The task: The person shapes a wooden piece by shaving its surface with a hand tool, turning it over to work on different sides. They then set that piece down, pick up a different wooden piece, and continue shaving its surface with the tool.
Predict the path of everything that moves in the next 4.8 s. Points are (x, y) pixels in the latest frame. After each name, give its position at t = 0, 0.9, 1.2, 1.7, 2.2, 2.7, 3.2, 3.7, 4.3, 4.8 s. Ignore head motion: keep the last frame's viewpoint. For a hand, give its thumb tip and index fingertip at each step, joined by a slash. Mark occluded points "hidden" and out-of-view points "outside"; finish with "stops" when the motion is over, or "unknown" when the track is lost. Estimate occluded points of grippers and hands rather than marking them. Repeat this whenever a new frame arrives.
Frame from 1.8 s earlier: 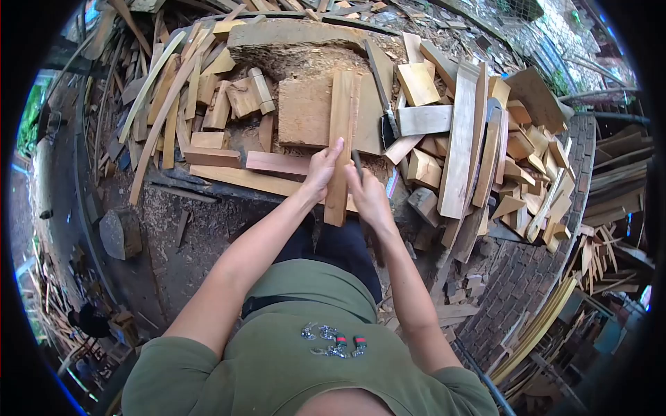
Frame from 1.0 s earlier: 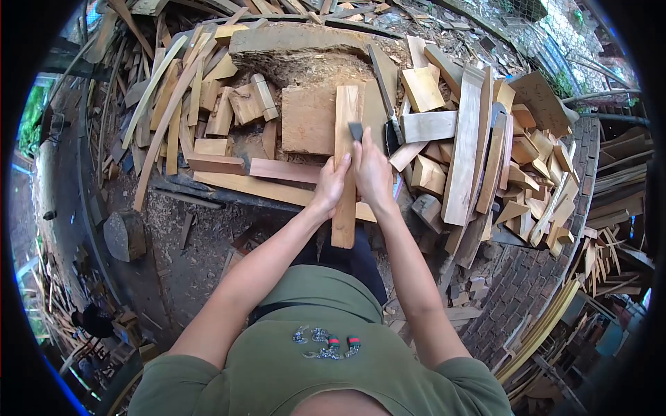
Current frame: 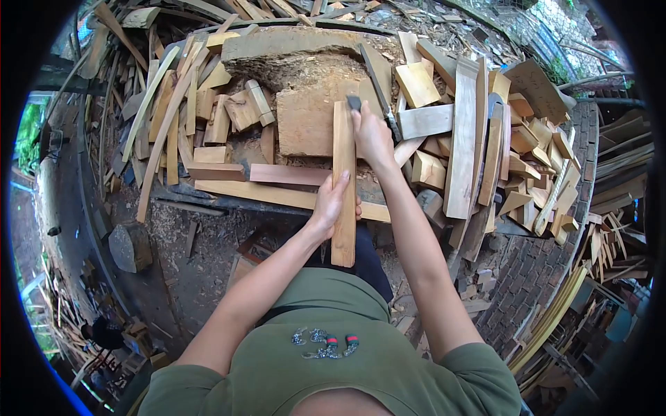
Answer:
flat light-brown wooden slat: (343, 183) (333, 183) (336, 179) (335, 180) (326, 171) (328, 169) (324, 170) (327, 173) (331, 174) (332, 175)
chisel with dark brown handle: (364, 138) (374, 159) (360, 169) (358, 218) (354, 229) (354, 202) (350, 195) (350, 184) (349, 165) (351, 174)
left hand: (347, 170)/(351, 180) (325, 163)/(341, 182) (324, 158)/(347, 177) (318, 158)/(336, 159) (315, 152)/(334, 168) (322, 151)/(340, 156) (316, 153)/(335, 171) (317, 160)/(336, 178) stops
right hand: (354, 113)/(365, 102) (360, 110)/(358, 116) (348, 139)/(350, 121) (347, 197)/(349, 170) (340, 208)/(341, 180) (338, 165)/(342, 142) (335, 165)/(337, 144) (333, 156)/(336, 136) (335, 135)/(342, 116) (335, 146)/(341, 124)

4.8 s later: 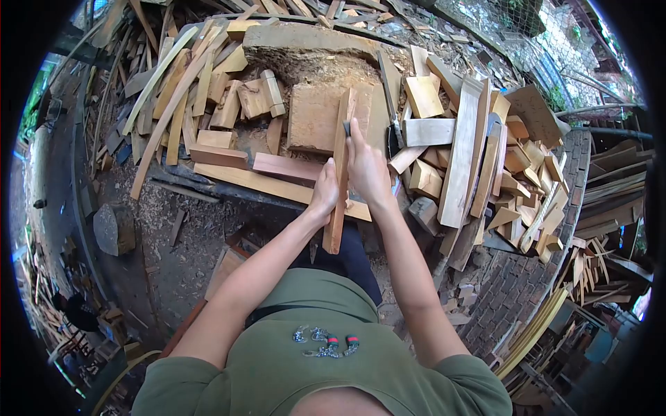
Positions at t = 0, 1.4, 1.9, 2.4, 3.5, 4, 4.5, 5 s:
chisel with dark brown handle: (361, 171) (366, 142) (357, 155) (357, 165) (365, 144) (358, 164) (362, 154) (359, 163)
left hand: (329, 157)/(344, 174) (334, 157)/(351, 171) (333, 150)/(346, 160) (335, 151)/(345, 177) (341, 155)/(338, 148) (336, 151)/(346, 172) (339, 155)/(339, 152) (341, 158)/(337, 149)
right hand: (350, 141)/(357, 122) (350, 94)/(356, 82) (343, 119)/(347, 104) (346, 129)/(348, 114) (348, 95)/(351, 85) (343, 121)/(348, 104) (346, 105)/(348, 92) (344, 114)/(348, 100)

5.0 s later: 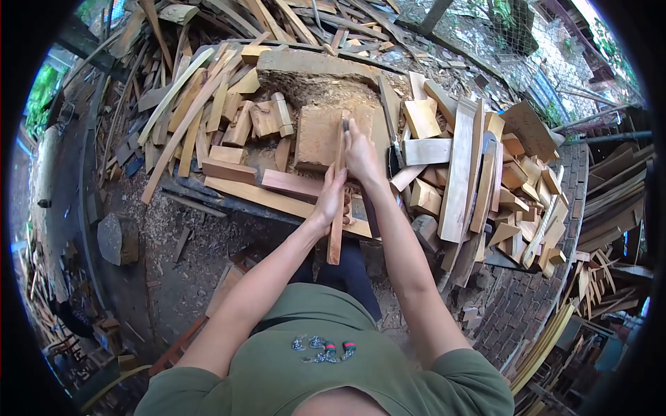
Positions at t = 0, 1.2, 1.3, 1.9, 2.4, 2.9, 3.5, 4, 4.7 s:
chisel with dark brown handle: (361, 177) (367, 165) (371, 167) (364, 184) (365, 172) (362, 179) (365, 178) (364, 179) (363, 190)
left hand: (344, 170)/(340, 164) (350, 179)/(333, 166) (352, 179)/(336, 167) (352, 183)/(338, 171) (351, 173)/(338, 156) (344, 171)/(331, 151) stops
right hand: (347, 131)/(351, 119) (351, 121)/(358, 110) (355, 122)/(361, 112) (354, 151)/(358, 137) (354, 129)/(358, 118) (354, 142)/(360, 129) (352, 138)/(355, 126) (353, 134)/(356, 123) (351, 142)/(355, 131)

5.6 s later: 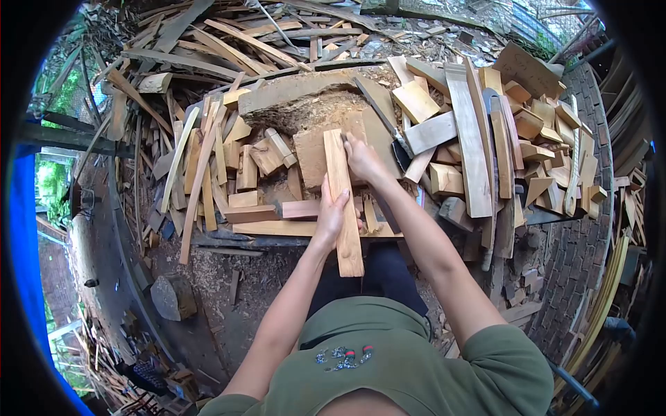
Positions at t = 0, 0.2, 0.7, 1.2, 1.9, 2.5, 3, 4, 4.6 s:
chisel with dark brown handle: (373, 186) (369, 179) (364, 200) (362, 187) (361, 171) (361, 192) (362, 174) (363, 180) (361, 172)
right hand: (344, 142)/(348, 133) (343, 139)/(348, 130) (342, 162)/(343, 147) (343, 151)/(345, 137) (340, 134)/(342, 132) (341, 156)/(341, 143) (342, 136)/(343, 127) (345, 143)/(349, 130) (340, 135)/(344, 124)

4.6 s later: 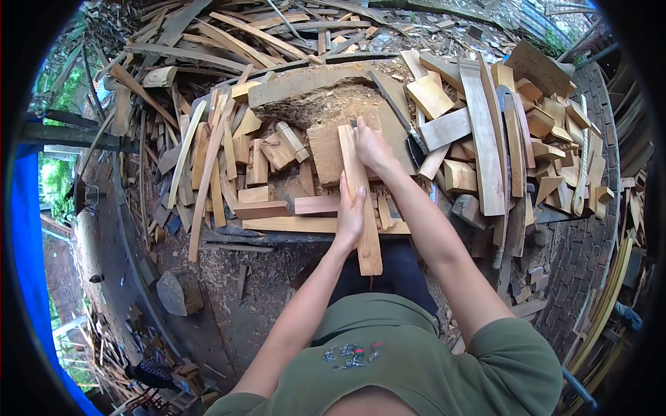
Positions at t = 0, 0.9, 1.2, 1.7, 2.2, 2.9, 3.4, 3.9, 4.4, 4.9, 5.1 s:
flat light-brown wooden slat: (359, 199) (351, 197) (350, 199) (348, 200) (345, 199) (340, 236) (302, 160) (364, 152) (357, 150) (351, 152) (353, 161)
chisel with dark brown handle: (377, 168) (373, 182) (372, 166) (375, 199) (379, 210) (416, 197) (395, 233) (413, 243) (399, 242) (395, 231) (396, 217)
left hand: (358, 190)/(342, 172) (344, 185)/(351, 177) (343, 186)/(352, 182) (341, 186)/(349, 177) (337, 185)/(346, 176) (323, 236)/(341, 211) (306, 158)/(322, 146) (349, 152)/(365, 163) (350, 163)/(363, 156) (340, 160)/(363, 172) (344, 167)/(364, 173)
right hand: (356, 130)/(360, 119) (353, 147)/(356, 134) (349, 128)/(352, 116) (352, 165)/(354, 144) (357, 177)/(358, 157) (384, 150)/(387, 150) (377, 179)/(378, 174) (393, 194)/(380, 204) (372, 208)/(373, 184) (370, 191)/(368, 168) (370, 174)/(371, 154)

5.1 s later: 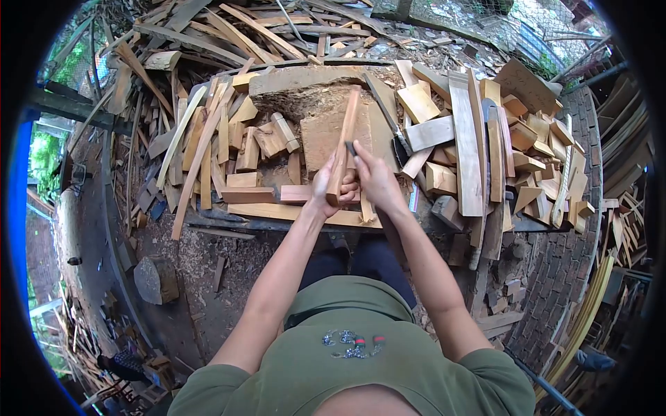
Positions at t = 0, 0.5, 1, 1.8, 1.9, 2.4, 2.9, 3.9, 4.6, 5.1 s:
flat light-brown wooden slat: (342, 149) (339, 181) (331, 170) (343, 200) (342, 200) (339, 201) (337, 199) (329, 197) (334, 199) (336, 201)
chisel with dark brown handle: (378, 203) (427, 179) (394, 230) (371, 208) (374, 216) (372, 205) (370, 217) (365, 185) (370, 202) (368, 228)
left hand: (333, 154)/(351, 161) (303, 172)/(331, 185) (321, 148)/(338, 156) (335, 178)/(328, 160) (334, 178)/(324, 158) (337, 179)/(331, 163) (336, 179)/(330, 163) (327, 174)/(329, 164) (332, 176)/(333, 164) (335, 177)/(330, 163)
right hand: (357, 161)/(359, 144) (404, 136)/(412, 127) (363, 212)/(363, 184) (350, 166)/(349, 150) (351, 181)/(349, 165) (350, 159)/(349, 146) (351, 171)/(349, 157) (349, 142)/(348, 131) (352, 157)/(348, 142) (351, 182)/(347, 167)

